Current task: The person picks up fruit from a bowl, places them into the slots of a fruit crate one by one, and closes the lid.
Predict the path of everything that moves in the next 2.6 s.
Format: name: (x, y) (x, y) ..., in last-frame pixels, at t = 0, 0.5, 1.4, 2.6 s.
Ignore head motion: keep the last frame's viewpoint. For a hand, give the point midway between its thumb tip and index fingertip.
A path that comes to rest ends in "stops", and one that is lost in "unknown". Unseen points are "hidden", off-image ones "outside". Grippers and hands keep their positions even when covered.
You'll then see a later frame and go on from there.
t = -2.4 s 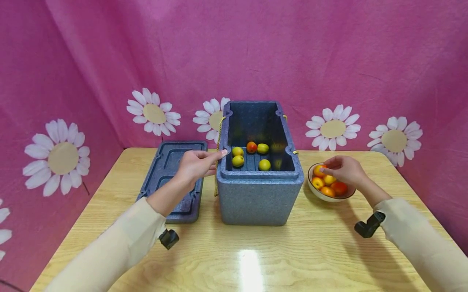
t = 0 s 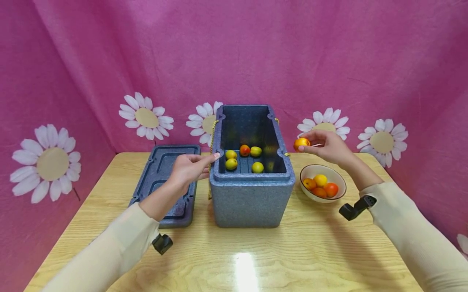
orange-yellow nectarine: (301, 144) (295, 135) (278, 125) (236, 105)
right hand: (300, 144) (295, 135) (278, 124) (238, 105)

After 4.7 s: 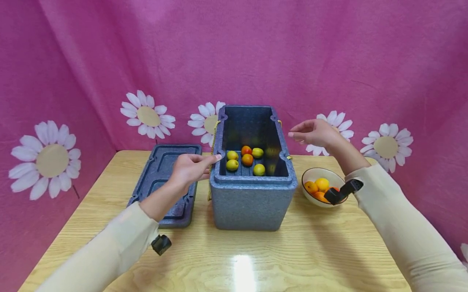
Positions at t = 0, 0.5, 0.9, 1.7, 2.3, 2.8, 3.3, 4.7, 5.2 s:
red-orange nectarine: (320, 196) (320, 196) (320, 196) (318, 193) (316, 190) (314, 180) (307, 171) (293, 132) (282, 118)
right hand: (290, 134) (302, 162) (308, 180) (313, 191) (314, 186) (312, 177) (308, 168) (293, 130) (283, 117)

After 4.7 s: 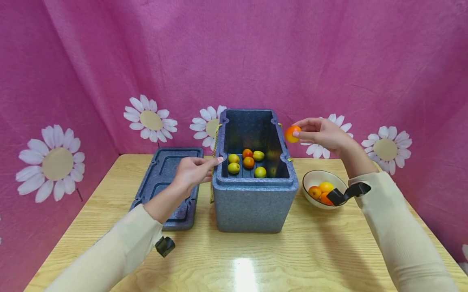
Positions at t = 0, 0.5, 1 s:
red-orange nectarine: (293, 134) (282, 121) (265, 112)
right hand: (293, 132) (284, 119) (268, 112)

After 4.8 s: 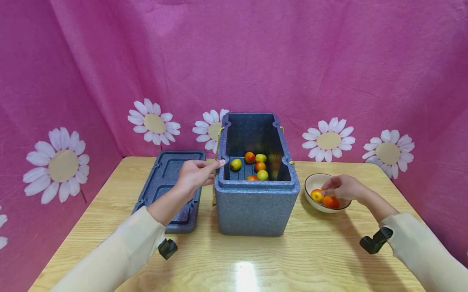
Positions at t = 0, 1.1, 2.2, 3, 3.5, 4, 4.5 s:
red nectarine: (331, 202) (325, 198) (314, 177) (309, 156) (296, 145) (281, 137) (263, 128)
right hand: (321, 191) (319, 195) (312, 174) (306, 156) (294, 144) (280, 137) (263, 128)

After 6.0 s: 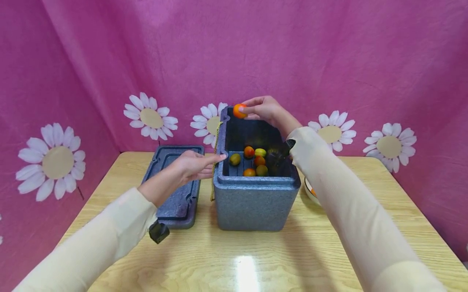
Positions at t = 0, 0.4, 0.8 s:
red nectarine: (240, 111) (248, 125) (235, 170)
right hand: (244, 110) (248, 121) (249, 113)

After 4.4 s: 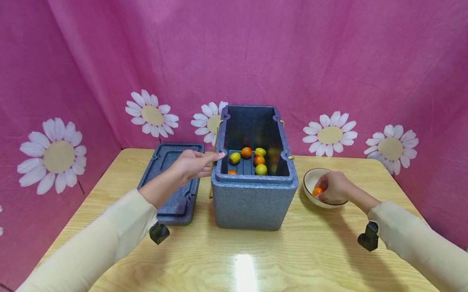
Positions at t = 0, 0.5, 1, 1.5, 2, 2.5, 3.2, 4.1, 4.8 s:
small orange nectarine: (318, 192) (318, 192) (318, 192) (319, 191) (318, 183) (316, 174) (311, 159) (299, 132) (283, 117)
right hand: (317, 193) (316, 193) (316, 192) (317, 191) (315, 182) (314, 174) (309, 159) (297, 132) (283, 118)

